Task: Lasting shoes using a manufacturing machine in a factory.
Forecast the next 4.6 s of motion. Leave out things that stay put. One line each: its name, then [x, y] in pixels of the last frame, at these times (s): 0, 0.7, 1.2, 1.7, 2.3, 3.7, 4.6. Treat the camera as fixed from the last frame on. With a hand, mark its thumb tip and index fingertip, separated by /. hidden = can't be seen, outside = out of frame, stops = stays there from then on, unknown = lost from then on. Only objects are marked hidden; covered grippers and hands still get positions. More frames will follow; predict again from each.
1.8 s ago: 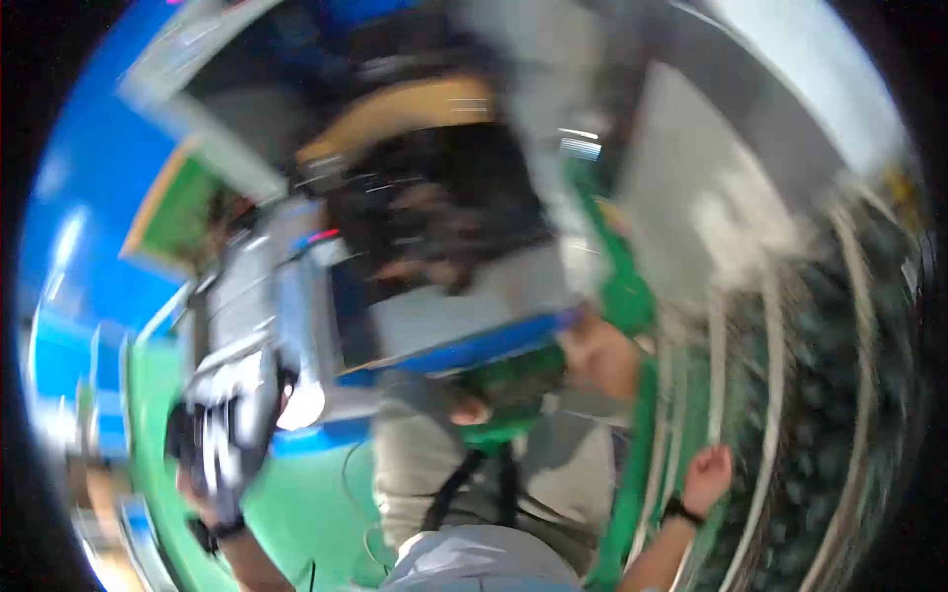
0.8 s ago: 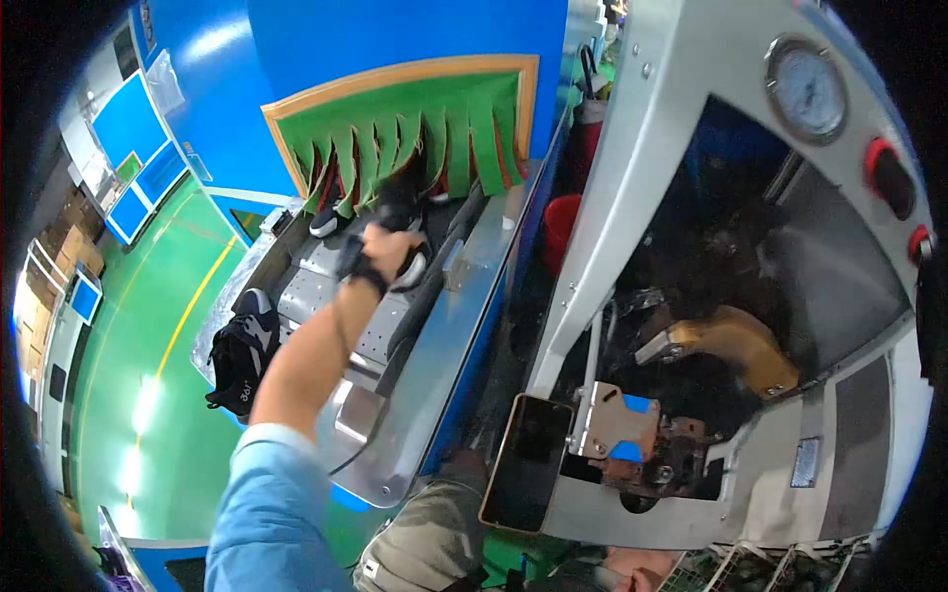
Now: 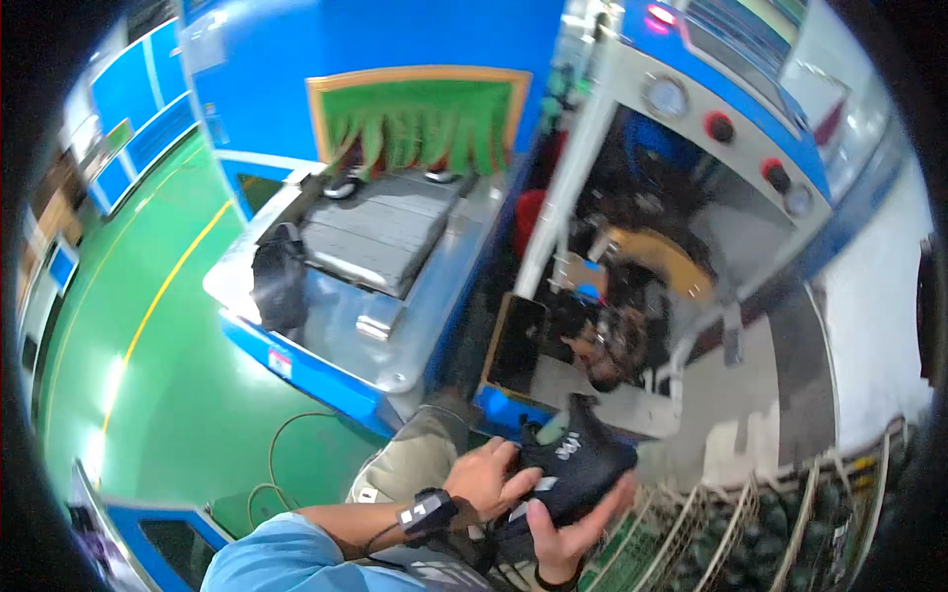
black sneaker with white stripes: [280, 278] [280, 278] [280, 278] [280, 278] [280, 278] hidden [232, 282]
black sneaker with white stripes: [570, 474] [696, 348] [675, 326] [675, 313] [550, 503] [278, 271] [278, 299]
green plastic shoe last: [551, 431] [657, 298] hidden hidden [660, 356] hidden hidden
left hand: [531, 472]/[510, 459] [524, 489]/[504, 501] [529, 471]/[517, 481] [536, 492]/[525, 495] [535, 491]/[527, 503] [199, 282]/[212, 274] [272, 326]/[256, 329]
right hand: [534, 511]/[619, 465] [695, 313]/[716, 264] [664, 286]/[693, 245] [657, 329]/[697, 260] [694, 403]/[656, 377] outside [606, 479]/[592, 495]

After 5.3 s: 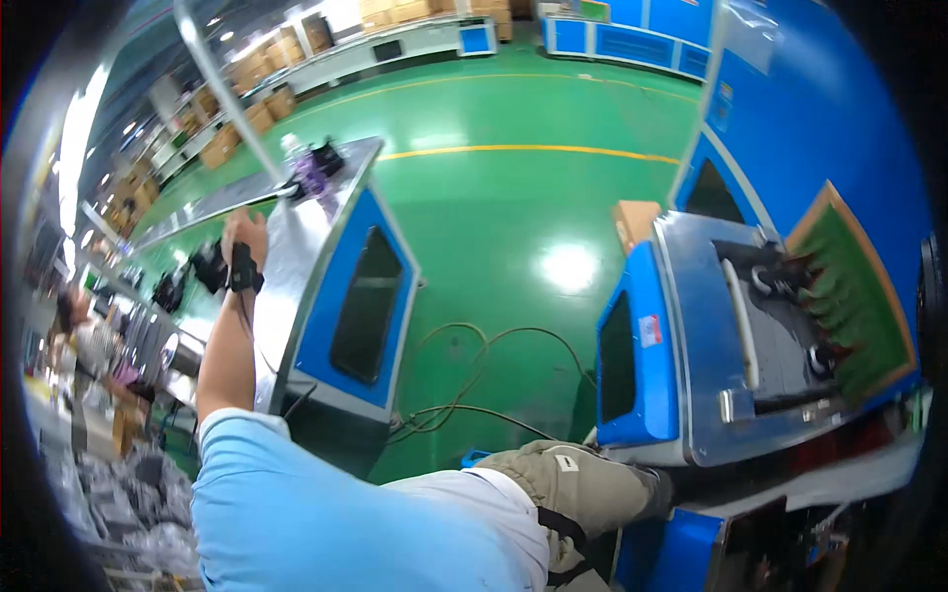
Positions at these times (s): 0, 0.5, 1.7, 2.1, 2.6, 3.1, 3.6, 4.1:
black sneaker with white stripes: [822, 360] [822, 360] [679, 545] outside outside hidden outside [594, 582]
green plastic shoe last: hidden hidden [732, 516] outside outside hidden hidden hidden
left hand: [258, 214]/[246, 208] [763, 337]/[772, 327] [674, 546]/[720, 512] outside/[637, 576] outside/[645, 588] [624, 583]/[609, 573] [650, 573]/[640, 563] [621, 583]/[631, 573]
right hand: outside outside [645, 583]/[693, 584] outside unknown

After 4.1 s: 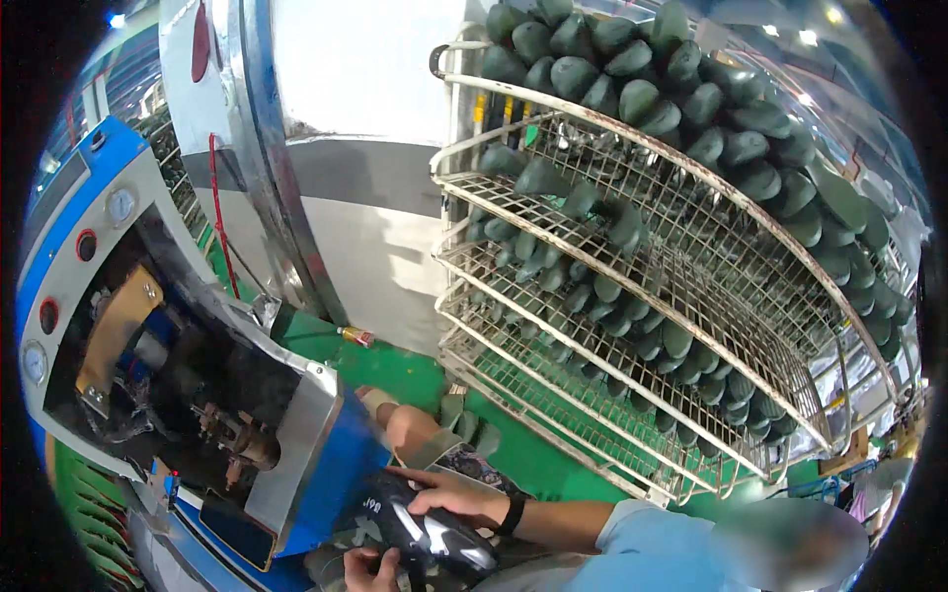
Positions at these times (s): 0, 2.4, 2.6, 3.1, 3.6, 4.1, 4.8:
black sneaker with white stripes: [415, 530] [437, 516] [443, 515] [325, 492] [223, 369] [213, 368] [210, 381]
left hand: [388, 551]/[377, 555] [417, 540]/[409, 533] [423, 540]/[407, 532] [401, 543]/[388, 530] [391, 553]/[401, 548] [378, 549]/[385, 542] [260, 569]/[256, 556]
right hand: [413, 509]/[388, 471] [447, 487]/[420, 464] [461, 493]/[437, 461] [377, 492]/[334, 411] [203, 407]/[151, 352] [193, 394]/[155, 346] [222, 423]/[193, 343]

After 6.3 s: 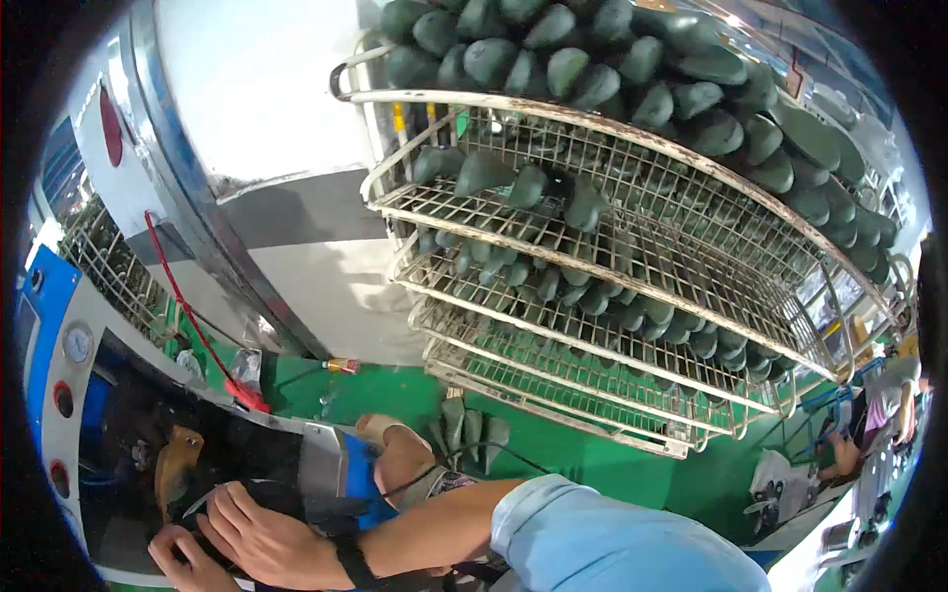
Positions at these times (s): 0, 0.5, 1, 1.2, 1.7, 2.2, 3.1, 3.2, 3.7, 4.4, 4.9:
black sneaker with white stripes: [281, 518] [336, 580] [411, 589] [419, 586] [461, 577] hidden hidden hidden hidden hidden hidden
black sneaker with white stripes: hidden hidden hidden hidden hidden hidden outside outside [392, 591] [230, 484] [219, 468]
green plastic shoe last: hidden hidden hidden hidden hidden hidden hidden hidden outside [201, 523] [190, 514]
left hand: [169, 526]/[170, 527] outside outside outside outside/[450, 585] unknown
right hand: [228, 546]/[207, 503] [384, 569]/[353, 571] [276, 553]/[265, 531] [225, 543]/[216, 530] [697, 272]/[709, 229] [554, 291]/[555, 266] [443, 497]/[433, 491] [435, 524]/[423, 521] outside/[377, 575] [215, 507]/[165, 459] [205, 493]/[164, 461]

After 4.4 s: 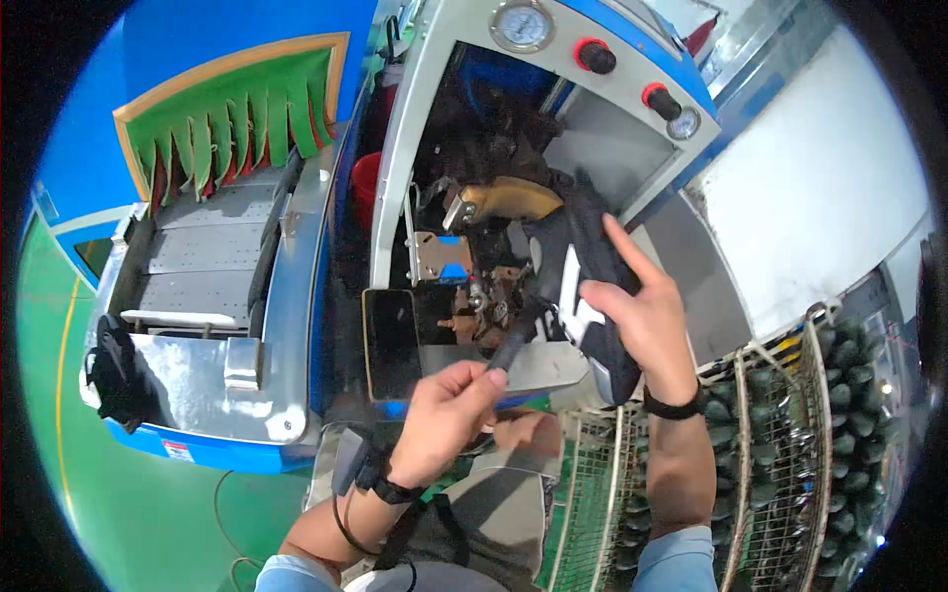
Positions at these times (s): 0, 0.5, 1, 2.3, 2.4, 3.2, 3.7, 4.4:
black sneaker with white stripes: [117, 373] [117, 373] [117, 373] [117, 373] [117, 373] [117, 373] [102, 359] hidden
black sneaker with white stripes: [585, 296] [557, 265] [570, 275] [493, 498] [485, 504] [118, 340] [135, 353] hidden
green plastic shoe last: [533, 255] [529, 236] [526, 220] [761, 550] [742, 569] hidden hidden hidden
left hand: [499, 373]/[499, 392] [488, 342]/[498, 354] [502, 407]/[502, 414] [435, 529]/[427, 508] [430, 526]/[423, 507] [133, 371]/[118, 375] [139, 387]/[123, 388] unknown
right hand: [589, 290]/[607, 223] [550, 256]/[558, 200] [562, 304]/[619, 250] [728, 565]/[757, 558] [741, 575]/[753, 575] [589, 456]/[592, 437] [493, 489]/[487, 462] [418, 497]/[405, 478]

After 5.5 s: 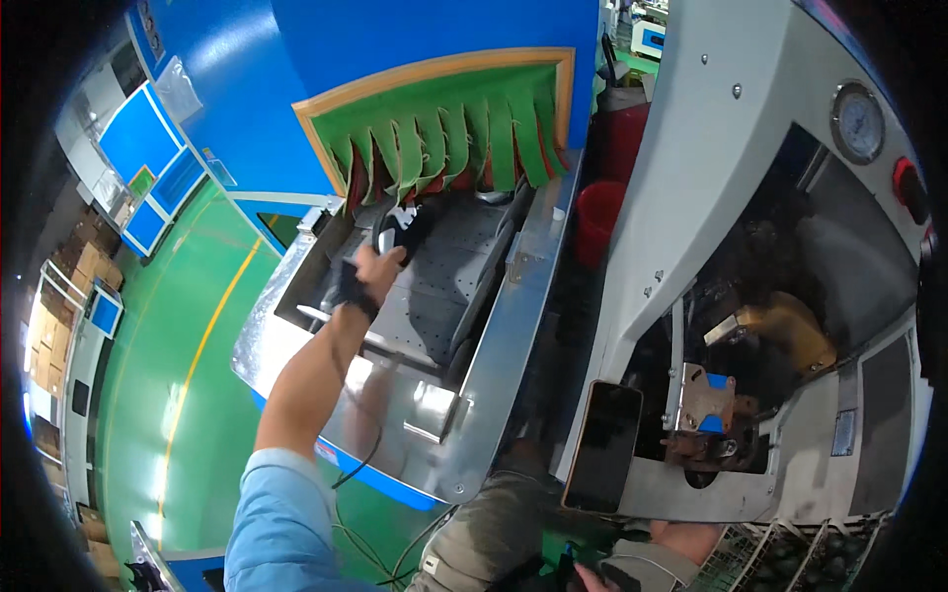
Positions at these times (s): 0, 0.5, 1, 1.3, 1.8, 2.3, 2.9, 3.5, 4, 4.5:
black sneaker with white stripes: [397, 232] [536, 577] outside outside [812, 467] [797, 424] [790, 554] outside outside [618, 569]
green plastic shoe last: hidden [489, 515] [586, 576] [679, 554] hidden hidden [789, 447] [789, 480] outside outside
left hand: [398, 251]/[383, 257] [453, 588]/[489, 588] outside outside [678, 500]/[673, 516] [684, 476]/[689, 490] outside/[676, 580] outside [568, 562]/[575, 543] [597, 523]/[597, 506]
right hand: [570, 588]/[574, 572] outside/[622, 543] outside/[611, 584] outside/[719, 561] [801, 446]/[837, 346] [799, 386]/[822, 314] [758, 571]/[839, 544] [822, 489]/[787, 455] outside outside

